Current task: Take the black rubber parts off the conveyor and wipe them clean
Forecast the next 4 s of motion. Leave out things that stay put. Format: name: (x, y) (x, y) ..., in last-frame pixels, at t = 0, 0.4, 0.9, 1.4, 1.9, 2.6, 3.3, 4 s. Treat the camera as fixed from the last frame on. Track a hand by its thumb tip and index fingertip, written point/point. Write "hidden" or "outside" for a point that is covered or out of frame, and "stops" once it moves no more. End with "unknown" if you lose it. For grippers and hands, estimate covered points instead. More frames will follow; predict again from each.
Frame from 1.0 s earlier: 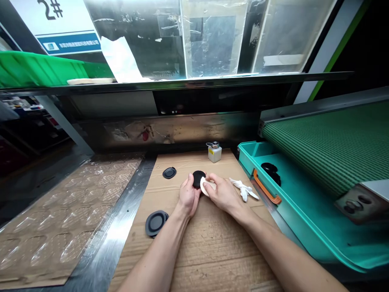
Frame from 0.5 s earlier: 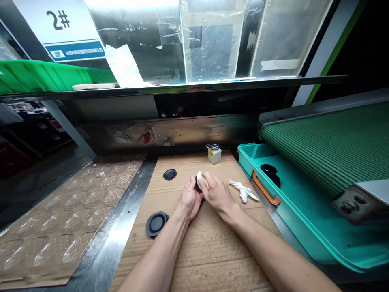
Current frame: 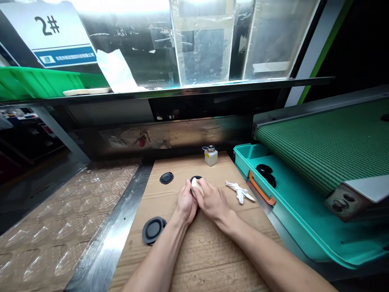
black round rubber part: (196, 182) (195, 185) (191, 183) (198, 184) (201, 187) (193, 188) (184, 204) (140, 228)
white wiping pad: (196, 187) (199, 182) (211, 181) (212, 182) (213, 182) (212, 184) stops
left hand: (191, 178)/(199, 176) (192, 179)/(199, 178) (184, 177)/(193, 173) (208, 190)/(190, 174) (215, 194)/(194, 174) (185, 181)/(198, 184) (179, 198)/(192, 197) (153, 222)/(156, 213)
right hand: (198, 183)/(201, 180) (198, 184)/(201, 183) (211, 181)/(211, 178) (211, 182)/(211, 178) stops

